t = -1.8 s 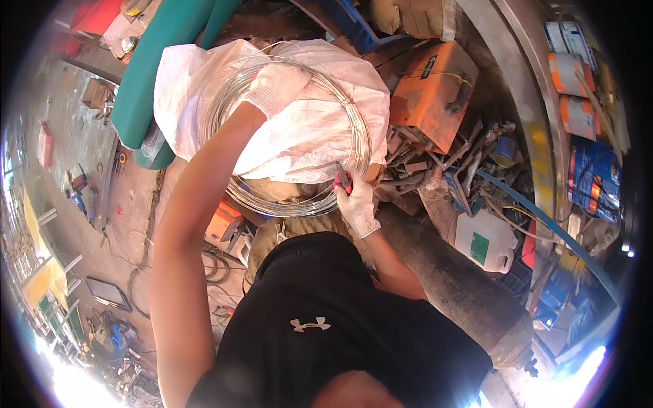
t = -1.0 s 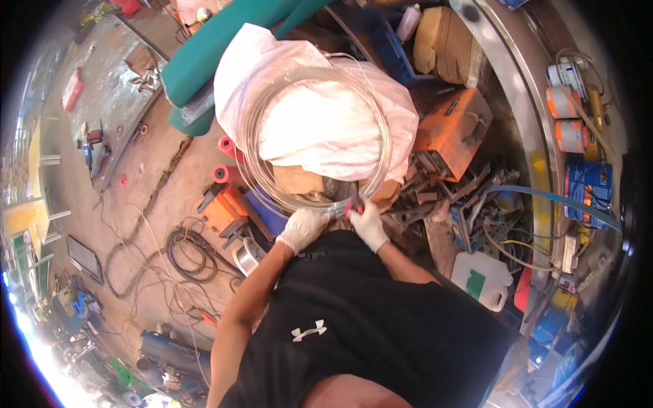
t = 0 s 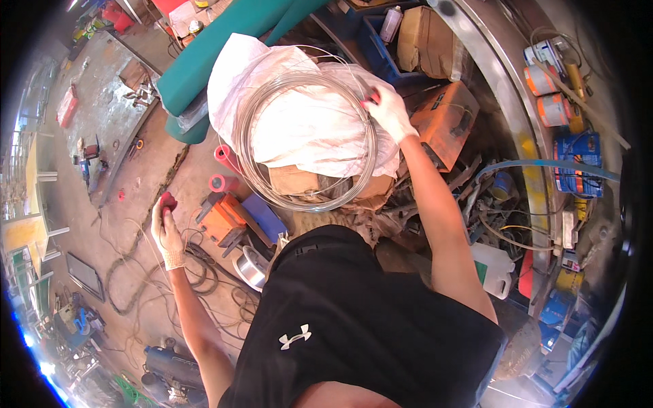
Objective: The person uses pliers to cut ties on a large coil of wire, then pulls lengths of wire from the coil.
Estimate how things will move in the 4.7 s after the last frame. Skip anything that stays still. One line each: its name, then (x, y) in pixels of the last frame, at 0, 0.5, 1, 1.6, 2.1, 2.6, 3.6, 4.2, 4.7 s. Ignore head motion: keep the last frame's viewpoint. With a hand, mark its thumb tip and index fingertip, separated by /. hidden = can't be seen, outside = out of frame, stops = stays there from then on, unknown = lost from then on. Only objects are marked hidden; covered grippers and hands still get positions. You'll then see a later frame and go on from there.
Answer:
red-handled pliers: (368, 92) (361, 95) (360, 74) (288, 12) (304, 28) (332, 69) (333, 73) (337, 66) (340, 63)
left hand: (170, 208)/(169, 194) (196, 205)/(194, 191) (229, 201)/(226, 186) (208, 235)/(212, 228) (199, 195)/(195, 188) (186, 149)/(181, 131) (307, 170)/(306, 163) (342, 183)/(338, 178) (330, 183)/(328, 175)
right hand: (368, 104)/(373, 94) (363, 101)/(364, 91) (358, 81)/(364, 76) (292, 19)/(290, 10) (303, 43)/(300, 35) (332, 78)/(328, 67) (332, 82)/(331, 80) (333, 75)/(335, 74) (336, 71)/(337, 75)

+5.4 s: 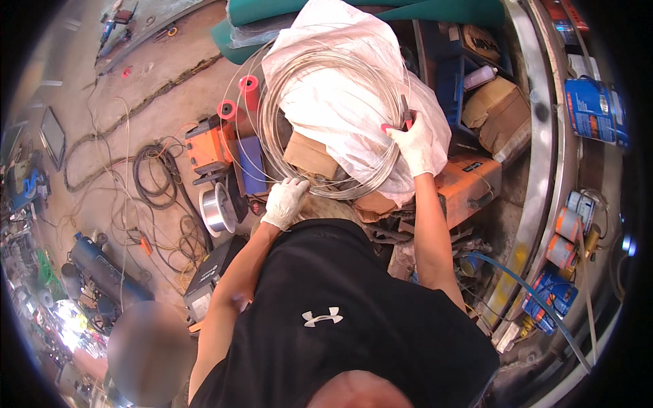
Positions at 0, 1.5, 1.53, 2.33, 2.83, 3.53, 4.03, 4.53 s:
red-handled pliers: (405, 114) (447, 134) (450, 137) (353, 182) (350, 181) (364, 158) (382, 145) (372, 153)
large coil of silver wire: (330, 124) (365, 117) (364, 115) (363, 109) (360, 107) (364, 108) (363, 114) (363, 114)
left hand: (306, 193)/(306, 186) (338, 157)/(341, 149) (338, 153)/(342, 146) (342, 177)/(344, 167) (347, 183)/(347, 175) (368, 162)/(368, 154) (398, 162)/(398, 153) (390, 165)/(383, 159)
right hand: (389, 124)/(408, 115) (442, 139)/(452, 140) (443, 141)/(453, 143) (346, 190)/(350, 199) (341, 189)/(342, 193) (345, 161)/(343, 171) (371, 140)/(370, 131) (358, 148)/(352, 154)

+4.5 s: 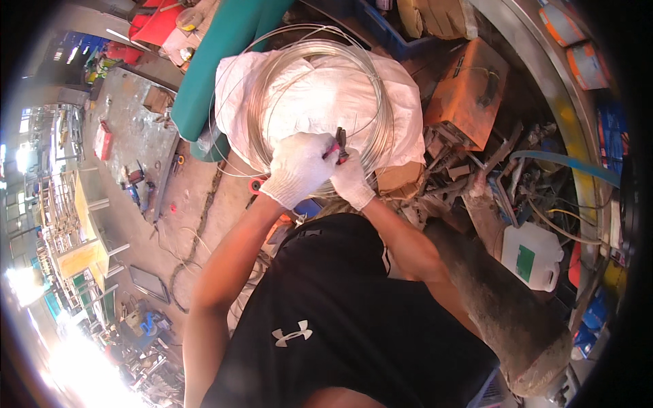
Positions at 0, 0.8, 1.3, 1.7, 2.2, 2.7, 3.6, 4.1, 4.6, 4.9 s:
red-handled pliers: (340, 146) (396, 192) (401, 157) (399, 126) (394, 106) (401, 123) (328, 145) (285, 207) (301, 281) (232, 254)
large coil of silver wire: (319, 116) (319, 116) (319, 116) (318, 118) (321, 115) (320, 109) (307, 124) stops
cut length of wire: hidden (293, 212) (266, 208) (270, 198) (318, 23) (241, 41) (174, 300) (137, 283) (270, 352) (175, 324)
left hand: (335, 152)/(328, 151) (372, 212)/(368, 208) (331, 226)/(329, 221) (324, 222)/(326, 213) (302, 33)/(305, 25) outside (101, 286)/(104, 282) (157, 305)/(163, 303) (170, 321)/(169, 317) (175, 357)/(174, 352)
right hand: (323, 154)/(326, 160) (390, 209)/(403, 212) (392, 159)/(387, 162) (384, 129)/(387, 131) (382, 116)/(383, 119) (385, 127)/(385, 127) (328, 158)/(333, 157) (290, 215)/(288, 208) (298, 279)/(299, 275) (243, 256)/(233, 254)

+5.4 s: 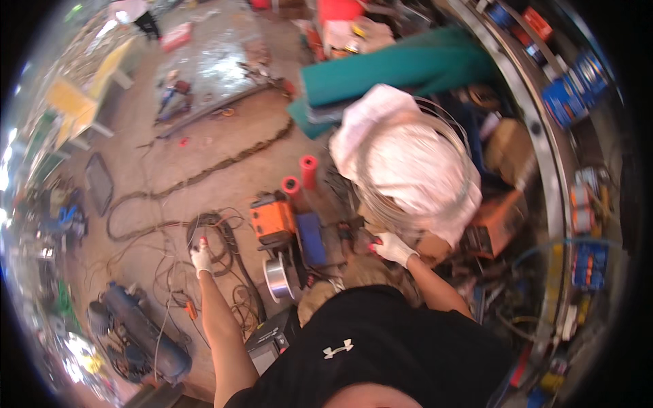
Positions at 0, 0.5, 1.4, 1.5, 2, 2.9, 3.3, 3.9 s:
red-handled pliers: (372, 241) (408, 253) (467, 175) (472, 176) (453, 165) (481, 170) (473, 199) (465, 196)
cut length of wire: (196, 230) (314, 191) (337, 159) (340, 158) (336, 163) (309, 192) (319, 163) (284, 164)
left hand: (207, 237)/(204, 245) (336, 187)/(330, 183) (354, 155)/(353, 152) (359, 154)/(357, 151) (361, 153)/(362, 147) (352, 160)/(351, 157) (329, 153)/(327, 154) (330, 141)/(331, 141)
right hand: (372, 245)/(378, 244) (408, 258)/(408, 256) (467, 179)/(469, 175) (470, 176)/(471, 173) (458, 168)/(458, 162) (477, 175)/(475, 177) (470, 200)/(469, 206) (460, 199)/(464, 201)

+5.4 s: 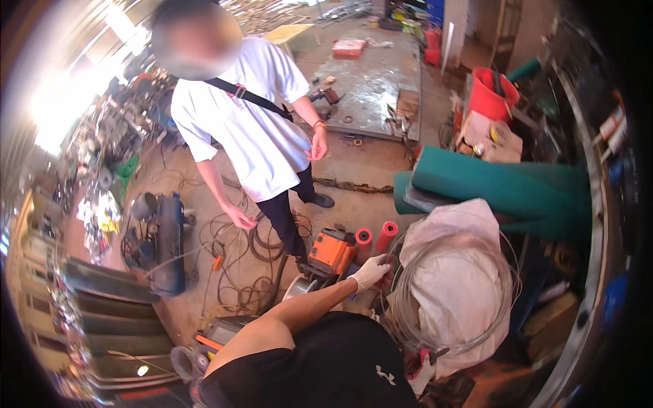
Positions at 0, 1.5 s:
left hand: (389, 265)/(395, 257) (387, 247)/(381, 235)

